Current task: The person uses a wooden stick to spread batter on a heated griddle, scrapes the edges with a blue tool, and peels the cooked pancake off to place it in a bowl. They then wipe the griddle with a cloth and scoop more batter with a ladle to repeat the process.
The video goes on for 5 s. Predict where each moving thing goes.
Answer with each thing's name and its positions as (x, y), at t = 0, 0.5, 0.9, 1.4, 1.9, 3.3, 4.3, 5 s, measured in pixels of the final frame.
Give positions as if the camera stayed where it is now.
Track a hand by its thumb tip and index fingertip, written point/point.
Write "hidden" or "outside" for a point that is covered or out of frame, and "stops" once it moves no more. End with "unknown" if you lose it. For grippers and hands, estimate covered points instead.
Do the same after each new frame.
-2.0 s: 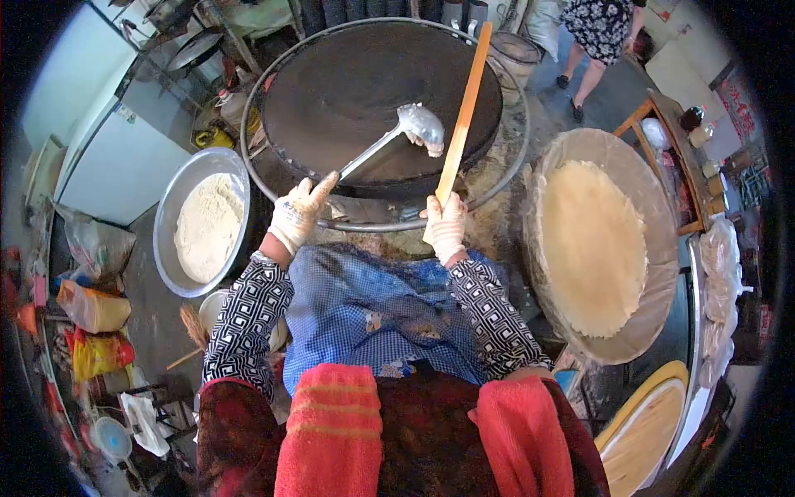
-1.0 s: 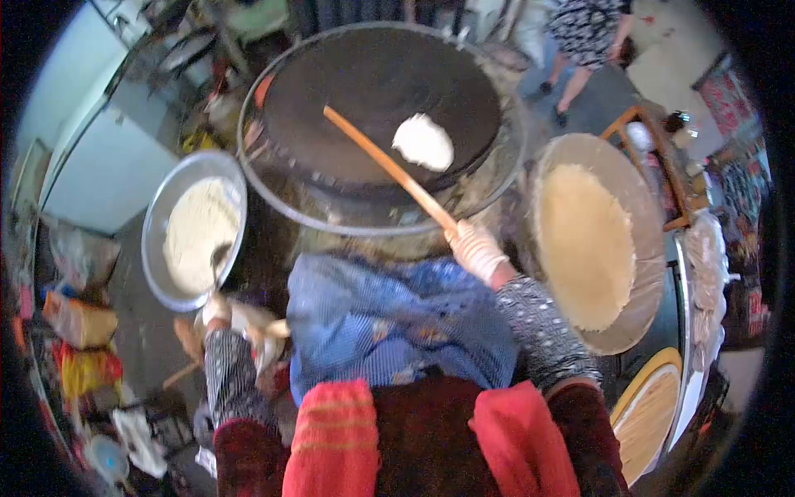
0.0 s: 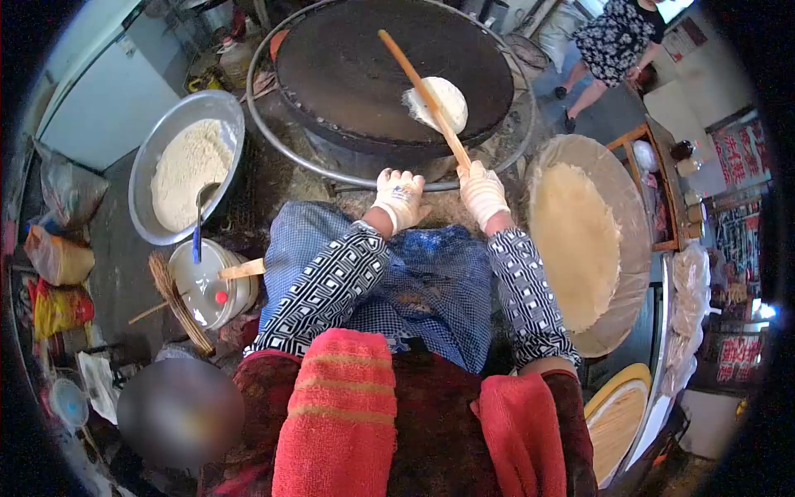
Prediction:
long flat wooden stick: (425, 99) (444, 100) (427, 101) (436, 93) (440, 95) (440, 100) (438, 92) (448, 95)
left hand: (427, 209)/(415, 185) (424, 210)/(411, 187) (420, 210)/(403, 188) (393, 196)/(377, 182) (380, 201)/(374, 177) (391, 200)/(389, 175) (376, 183)/(357, 181) (421, 208)/(397, 187)
right hand: (463, 166)/(474, 173) (471, 165)/(483, 170) (470, 164)/(483, 170) (479, 163)/(491, 170) (469, 163)/(480, 170) (472, 167)/(484, 173) (476, 162)/(488, 167) (477, 160)/(487, 167)

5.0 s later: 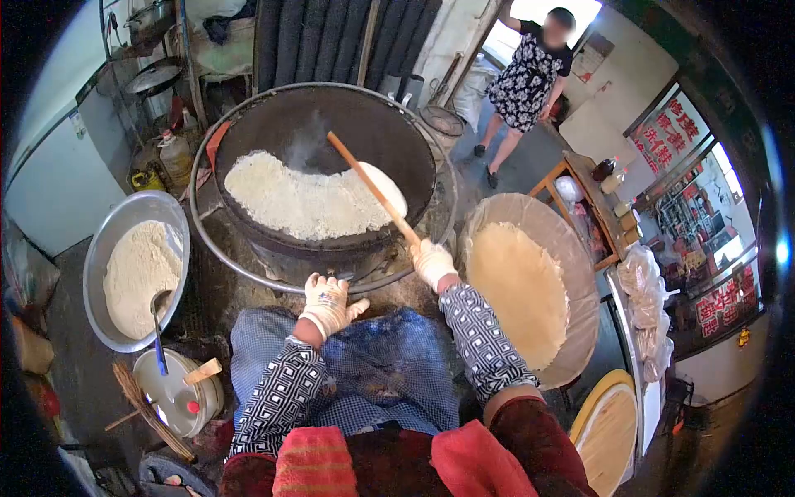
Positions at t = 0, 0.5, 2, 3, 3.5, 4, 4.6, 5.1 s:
long flat wooden stick: (375, 190) (345, 196) (352, 197) (374, 194) (355, 202) (377, 186) (378, 190) (367, 195)
round black griddle with metal ring: (325, 168) (316, 175) (306, 187) (317, 181) (326, 168) (317, 178) (312, 186) (322, 172)
left hand: (367, 304)/(341, 287) (316, 291)/(299, 283) (283, 293)/(271, 266) (266, 295)/(260, 274) (279, 298)/(267, 272) (282, 308)/(276, 282) (250, 289)/(241, 269) (298, 309)/(288, 284)

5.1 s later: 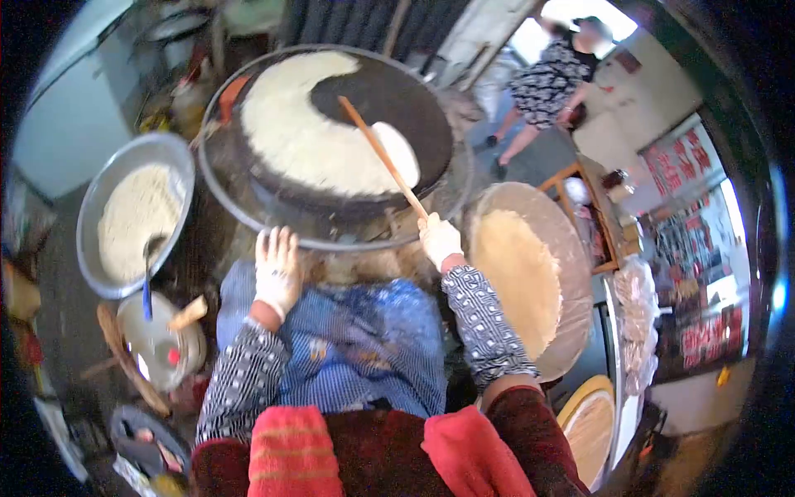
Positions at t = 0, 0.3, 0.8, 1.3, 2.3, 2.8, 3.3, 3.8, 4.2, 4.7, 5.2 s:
long flat wooden stick: (384, 158) (398, 154) (376, 162) (394, 152) (380, 160) (384, 153) (394, 158) (367, 168) (393, 156) (362, 168) (393, 152)
round black griddle with metal ring: (344, 127) (352, 126) (349, 125) (338, 133) (356, 124) (341, 133) (336, 134) (321, 139) (312, 145) (331, 145) (347, 123)
left hand: (299, 263)/(292, 235) (284, 257)/(276, 231) (258, 239)/(250, 217) (351, 274)/(345, 247) (298, 263)/(295, 239) (261, 238)/(255, 220) (303, 267)/(294, 234) (273, 253)/(268, 226) (293, 254)/(287, 230) (295, 262)/(289, 236) (269, 246)/(261, 224)

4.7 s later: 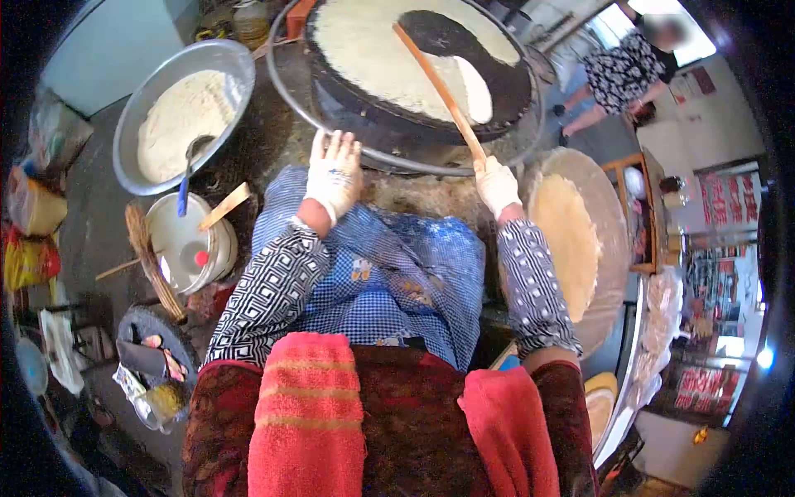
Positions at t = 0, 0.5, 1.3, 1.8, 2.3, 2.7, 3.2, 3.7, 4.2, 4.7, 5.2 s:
long flat wooden stick: (441, 92) (475, 84) (490, 94) (481, 92) (463, 89) (471, 97) (475, 97) (438, 101) (458, 146) (444, 97) (469, 96)
round black griddle with metal ring: (416, 60) (434, 44) (436, 46) (437, 46) (425, 50) (418, 60) (423, 58) (425, 55) (427, 61) (428, 48) (436, 44)
left hand: (355, 171)/(354, 142) (330, 150)/(325, 127) (350, 173)/(347, 137) (321, 147)/(315, 122) (377, 181)/(371, 149) (352, 166)/(349, 139) (320, 139)/(315, 116) (365, 171)/(370, 142) (379, 174)/(375, 146) (355, 163)/(352, 140) (312, 130)/(307, 110)
right hand: (481, 158)/(490, 167) (499, 155)/(506, 163) (505, 161)/(511, 170) (498, 160)/(504, 167) (489, 161)/(498, 168) (498, 164)/(505, 172) (495, 164)/(503, 172) (481, 183)/(491, 185) (500, 231)/(512, 225) (492, 165)/(501, 173) (504, 166)/(512, 174)

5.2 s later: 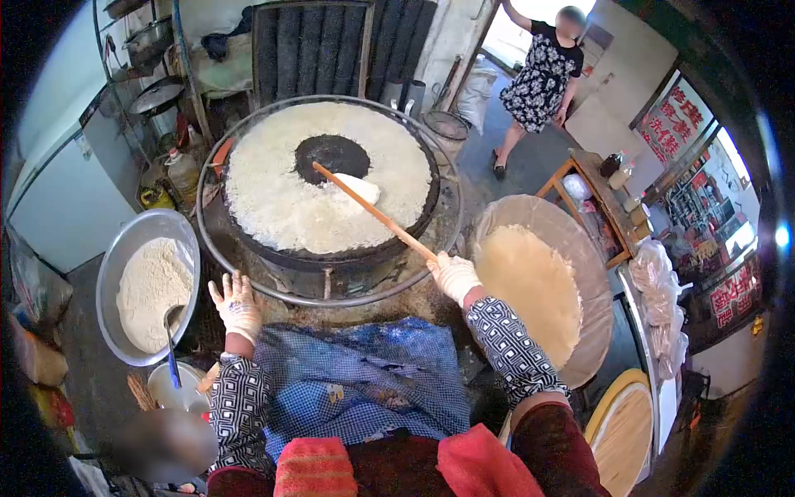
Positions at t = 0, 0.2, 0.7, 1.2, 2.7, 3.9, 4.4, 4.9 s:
long flat wooden stick: (376, 212) (372, 215) (351, 214) (393, 224) (376, 208) (362, 195) (383, 191) (366, 203)
round black griddle with metal ring: (330, 176) (322, 181) (316, 194) (348, 252) (346, 177) (328, 175) (336, 173) (324, 172)
left hand: (256, 295)/(245, 278) (287, 299)/(280, 280) (284, 314)/(278, 292) (259, 299)/(253, 278) (295, 319)/(286, 297) (365, 318)/(356, 300) (309, 312)/(305, 300) (317, 314)/(311, 305)
right hand: (430, 263)/(442, 266) (427, 266)/(439, 268) (417, 257)/(430, 257) (421, 258)/(434, 256) (419, 256)/(426, 259) (412, 249)/(422, 256) (429, 246)/(436, 247) (426, 250)/(434, 254)

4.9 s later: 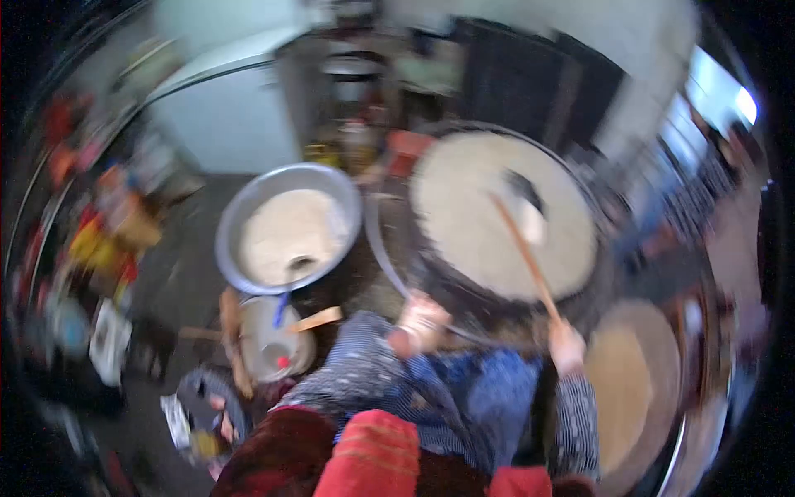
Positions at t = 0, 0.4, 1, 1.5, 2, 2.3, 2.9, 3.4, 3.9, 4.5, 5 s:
long flat wooden stick: (525, 257) (539, 252) (543, 259) (538, 258) (531, 257) (535, 265) (541, 271) (537, 269) (538, 267) (520, 265) (508, 259)
left hand: (439, 333)/(438, 323) (435, 324)/(431, 320) (387, 268)/(393, 250) (468, 349)/(468, 332) (410, 307)/(413, 296) (416, 324)/(420, 302) (376, 277)/(375, 270) (366, 261)/(367, 259) (473, 354)/(470, 332) (395, 295)/(397, 281) (436, 327)/(425, 316)
right hand: (555, 323)/(558, 329) (559, 313)/(567, 319) (557, 323)/(563, 331) (554, 324)/(561, 330) (555, 324)/(560, 330) (555, 332)/(560, 338) (573, 333)/(579, 340) (537, 345)/(544, 329) (529, 327)/(532, 315) (508, 312)/(510, 301) (503, 309)/(502, 299)

